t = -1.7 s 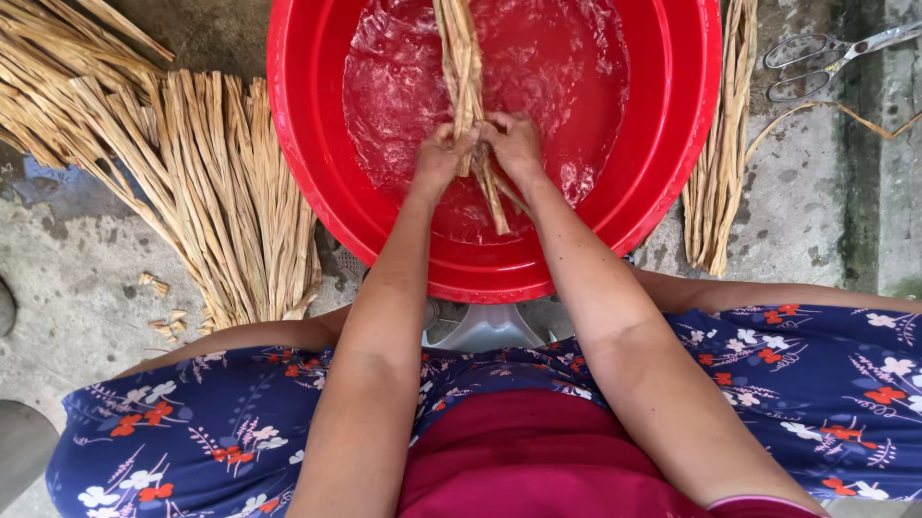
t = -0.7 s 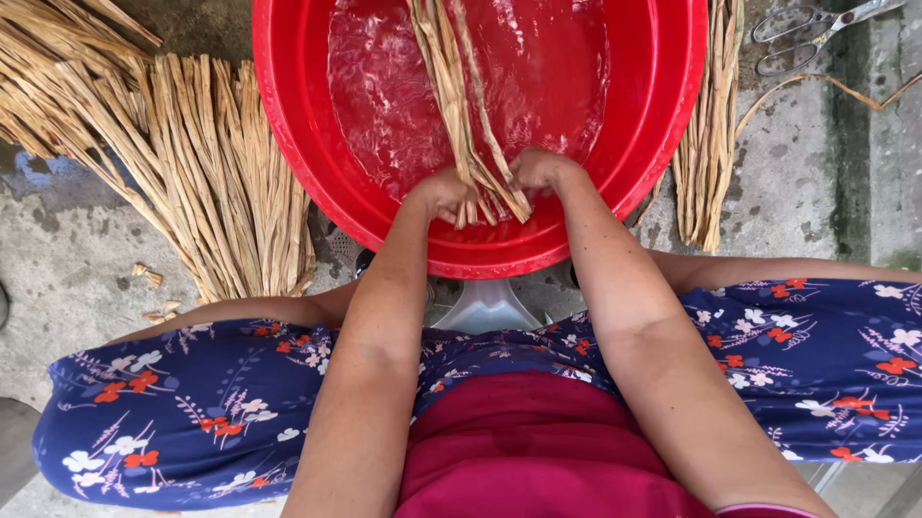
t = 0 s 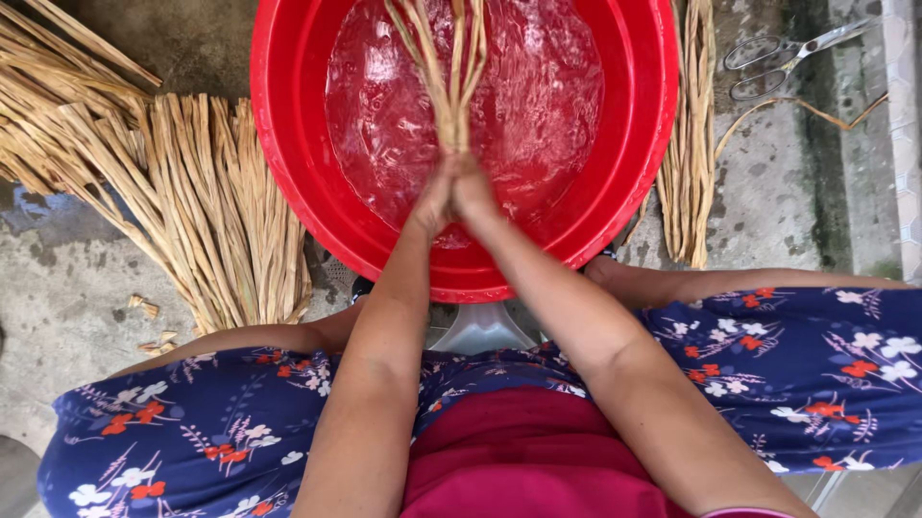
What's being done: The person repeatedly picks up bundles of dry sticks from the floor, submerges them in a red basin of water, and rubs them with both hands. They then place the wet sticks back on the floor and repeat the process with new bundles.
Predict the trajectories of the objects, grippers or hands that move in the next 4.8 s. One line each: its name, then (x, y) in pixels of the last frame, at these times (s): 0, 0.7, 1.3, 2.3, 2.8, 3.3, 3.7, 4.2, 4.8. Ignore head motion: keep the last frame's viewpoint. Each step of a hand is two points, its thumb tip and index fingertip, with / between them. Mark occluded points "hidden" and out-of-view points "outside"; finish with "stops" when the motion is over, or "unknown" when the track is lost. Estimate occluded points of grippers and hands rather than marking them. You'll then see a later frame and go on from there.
bundle of dry sticks: (449, 83) (435, 87) (452, 79) (445, 103) (432, 81) (528, 134) (446, 60) (452, 63) (445, 64)
left hand: (447, 148)/(456, 145) (450, 144)/(470, 149) (483, 182)/(483, 197) (446, 228)/(448, 238) (392, 190)/(392, 202) (511, 284)/(491, 278) (401, 159)/(393, 150) (442, 167)/(444, 175) (466, 161)/(454, 165)
right hand: (454, 150)/(446, 147) (455, 153)/(457, 154) (442, 156)/(465, 133) (416, 144)/(413, 144) (554, 59)/(540, 77) (520, 92)/(515, 88) (502, 103)/(551, 90) (479, 136)/(478, 123) (491, 195)/(487, 176)

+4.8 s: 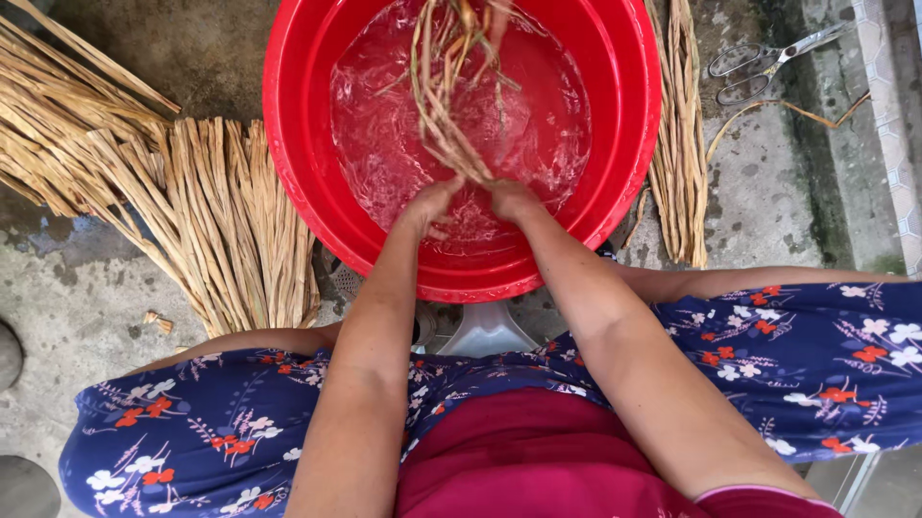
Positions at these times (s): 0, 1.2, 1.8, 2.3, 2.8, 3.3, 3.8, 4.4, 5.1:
bundle of dry sticks: (444, 86) hidden (708, 152) hidden hidden hidden hidden hidden hidden
bundle of dry sticks: hidden hidden hidden hidden hidden (219, 202) (195, 180) (199, 115) (449, 90)
left hand: (466, 176)/(456, 182) outside (412, 15)/(406, 9) unknown
right hand: (492, 209)/(488, 191) outside (730, 216)/(727, 217) (731, 253)/(739, 235) unknown

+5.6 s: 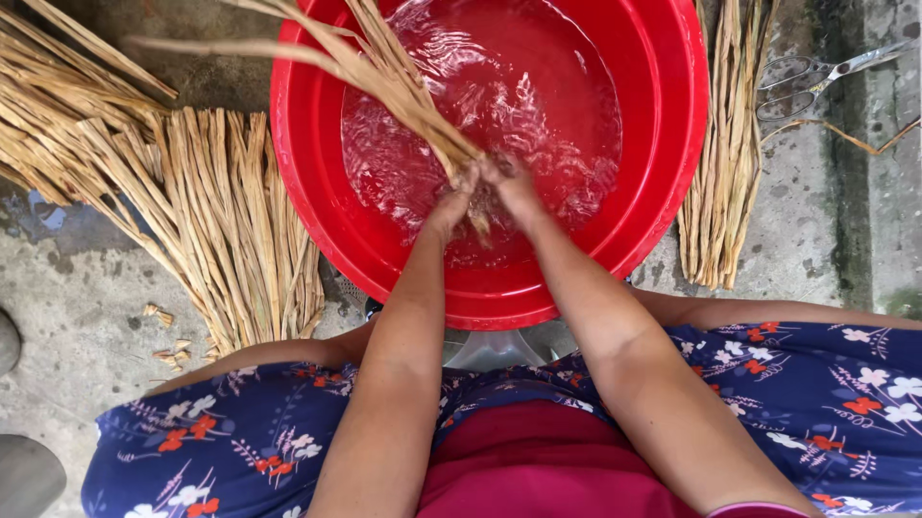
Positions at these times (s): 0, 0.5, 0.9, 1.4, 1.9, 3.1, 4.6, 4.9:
bundle of dry sticks: (396, 89) (446, 89) (451, 92) (439, 99) (475, 74) (445, 106) (452, 124) (486, 155)
left hand: (474, 160)/(469, 177) (469, 140)/(491, 143) (470, 140)/(500, 148) (475, 148)/(485, 150) (529, 206)/(519, 193) (476, 138)/(499, 140) (461, 132)/(488, 127) (496, 148)/(502, 157)
right hand: (472, 164)/(480, 172) (485, 147)/(472, 148) (482, 148)/(485, 132) (468, 168)/(477, 141) (468, 141)/(492, 116) (477, 142)/(482, 112) (458, 145)/(456, 135) (514, 110)/(495, 124)

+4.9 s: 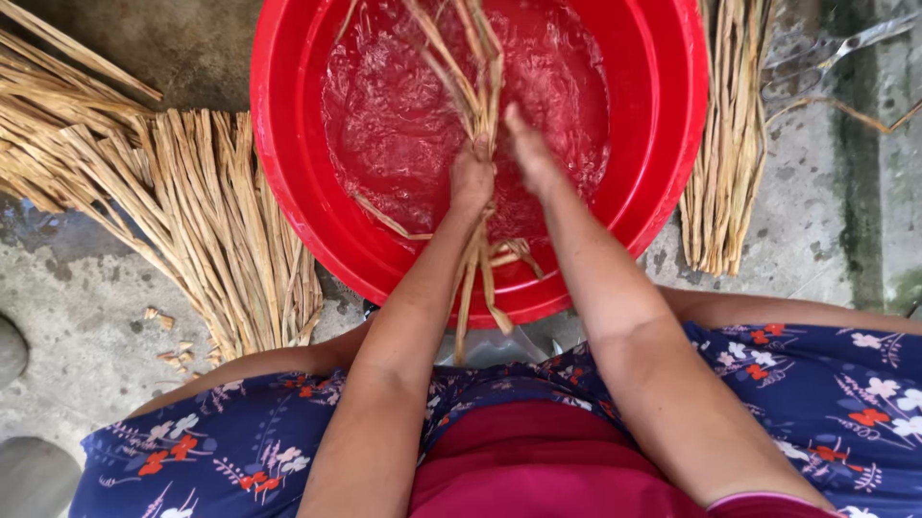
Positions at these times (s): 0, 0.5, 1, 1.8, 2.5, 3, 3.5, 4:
bundle of dry sticks: (480, 144) (473, 172) (465, 217) (428, 227) (414, 223) (480, 151) (425, 130) (411, 107)
left hand: (490, 136)/(497, 146) (471, 123)/(500, 133) (447, 110)/(492, 108) (528, 183)/(523, 191) (498, 192)/(500, 195) outside/(506, 1) (445, 132)/(458, 122) (437, 126)/(451, 111)
right hand: (506, 96)/(488, 111) (460, 119)/(461, 123) (461, 119)/(453, 98) (472, 136)/(474, 125) (449, 148)/(458, 131) (587, 13)/(542, 16) (423, 136)/(448, 109) (424, 105)/(406, 82)

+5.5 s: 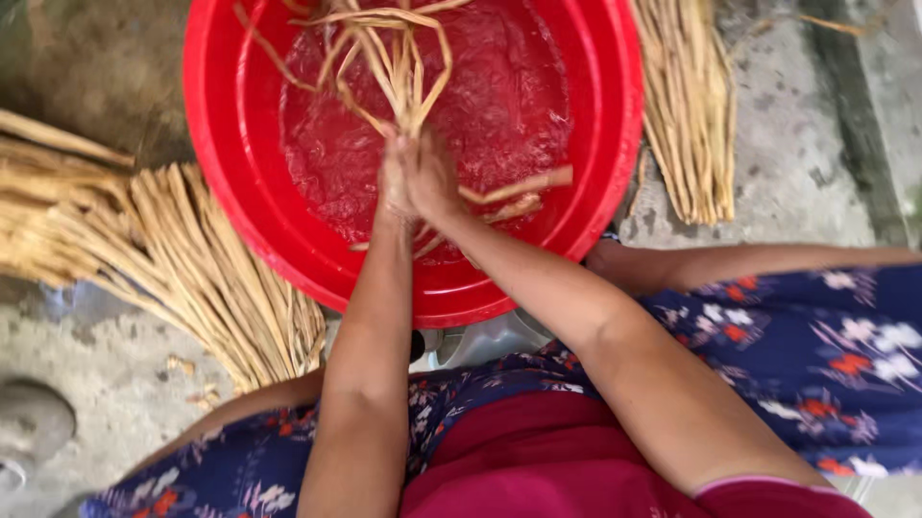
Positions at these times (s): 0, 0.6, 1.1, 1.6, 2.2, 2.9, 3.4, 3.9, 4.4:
bundle of dry sticks: (406, 108) (443, 133) (440, 112) (432, 140) (441, 137) (443, 140) (426, 131) (429, 135) (425, 144)
left hand: (397, 127)/(428, 119) (428, 148)/(423, 154) (439, 126)/(456, 134) (412, 140)/(404, 146) (473, 206)/(466, 192) (476, 212)/(477, 208) (402, 154)/(409, 152) (438, 157)/(438, 167) (469, 192)/(472, 196)
right hand: (401, 130)/(404, 112) (501, 99)/(485, 138) (460, 113)/(463, 117) (449, 131)/(457, 132) (474, 165)/(476, 162) (463, 172)/(459, 158) (486, 170)/(480, 164) (444, 178)/(446, 164) (461, 221)/(456, 206)

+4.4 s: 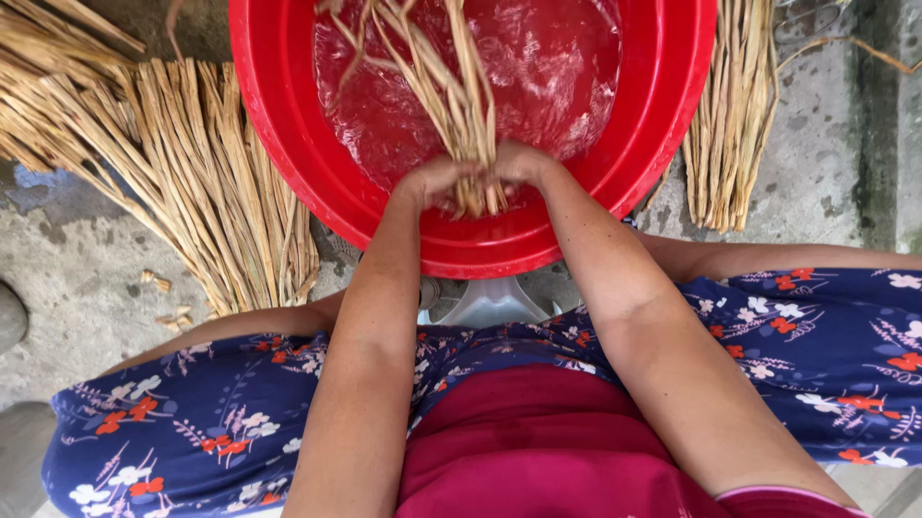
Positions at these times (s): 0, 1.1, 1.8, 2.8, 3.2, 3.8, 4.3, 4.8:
bundle of dry sticks: (454, 101) (529, 97) (536, 110) (418, 42) (375, 46) (445, 50) (409, 56) outside
left hand: (491, 159)/(490, 166) (473, 236)/(461, 233) (506, 234)/(496, 249) (410, 124)/(418, 144) (404, 102)/(425, 105) (463, 146)/(443, 153) (400, 14)/(410, 15) unknown
right hand: (476, 188)/(472, 173) (556, 16)/(537, 9) (544, 25)/(528, 29) outside (399, 141)/(403, 72) (493, 129)/(494, 108) (515, 160)/(537, 147) outside

